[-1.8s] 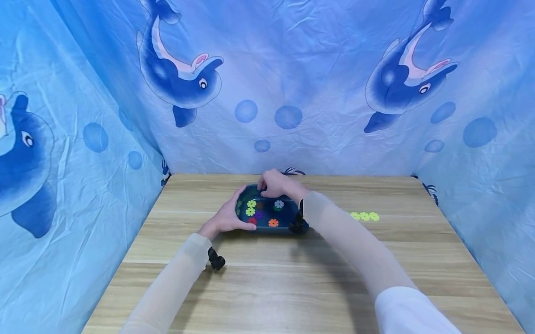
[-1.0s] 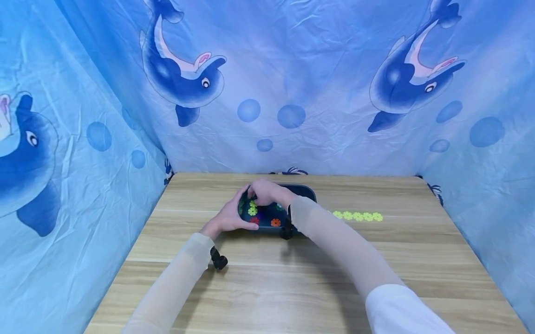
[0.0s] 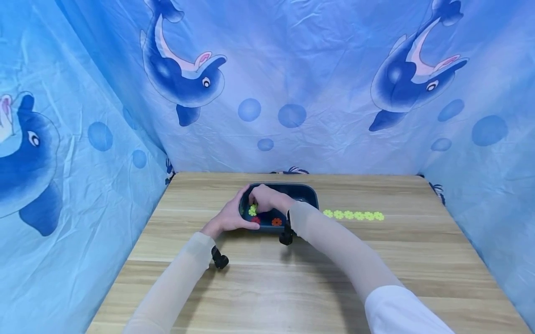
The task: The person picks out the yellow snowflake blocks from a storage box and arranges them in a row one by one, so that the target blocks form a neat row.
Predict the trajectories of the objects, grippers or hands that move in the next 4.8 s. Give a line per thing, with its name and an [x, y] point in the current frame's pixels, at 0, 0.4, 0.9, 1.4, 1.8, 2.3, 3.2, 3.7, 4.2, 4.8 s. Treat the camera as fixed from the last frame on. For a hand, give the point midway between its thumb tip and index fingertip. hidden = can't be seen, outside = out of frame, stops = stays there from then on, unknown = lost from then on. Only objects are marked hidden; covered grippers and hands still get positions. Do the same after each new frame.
yellow snowflake block: [254, 206] [257, 201] [264, 193] [275, 185] [289, 186] [301, 184] [324, 189] [340, 191] [352, 194] [366, 201]
right hand: [247, 209] [250, 204] [256, 194] [267, 188] [281, 188] [294, 186] [319, 190] [335, 193] [348, 196] [361, 203]

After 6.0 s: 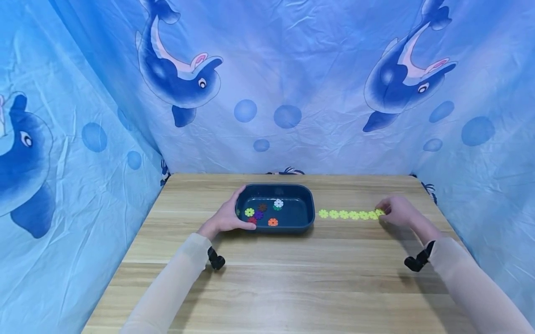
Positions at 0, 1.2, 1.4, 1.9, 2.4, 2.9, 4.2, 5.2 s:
right hand: [376, 214] [380, 216] [379, 215] [365, 198] [338, 184] [313, 181] [267, 186] [246, 202]

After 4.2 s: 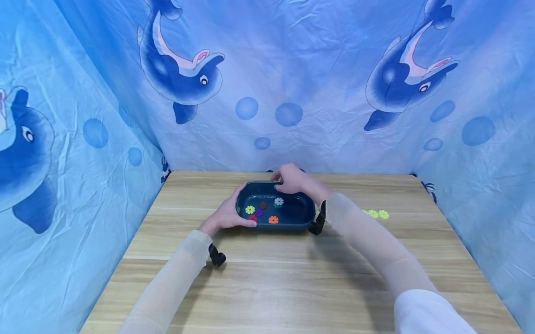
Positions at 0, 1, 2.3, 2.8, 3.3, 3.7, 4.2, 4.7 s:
yellow snowflake block: [250, 210] [250, 210] [247, 211] [256, 199] [276, 188] [290, 183] [315, 180] [332, 180]
right hand: [267, 184] [247, 200] [240, 214] [249, 203] [268, 190] [284, 186] [308, 183] [326, 183]

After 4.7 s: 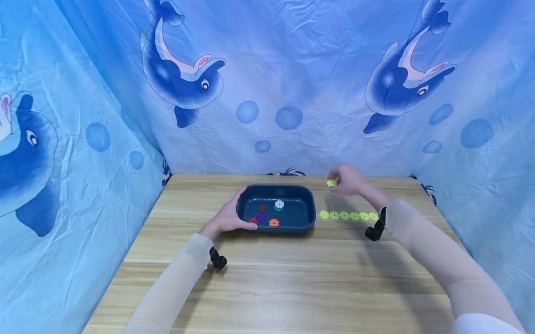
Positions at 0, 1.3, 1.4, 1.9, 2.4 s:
yellow snowflake block: [332, 183] [372, 191] [375, 193] [385, 199] [391, 207]
right hand: [326, 185] [367, 194] [370, 196] [380, 202] [388, 210]

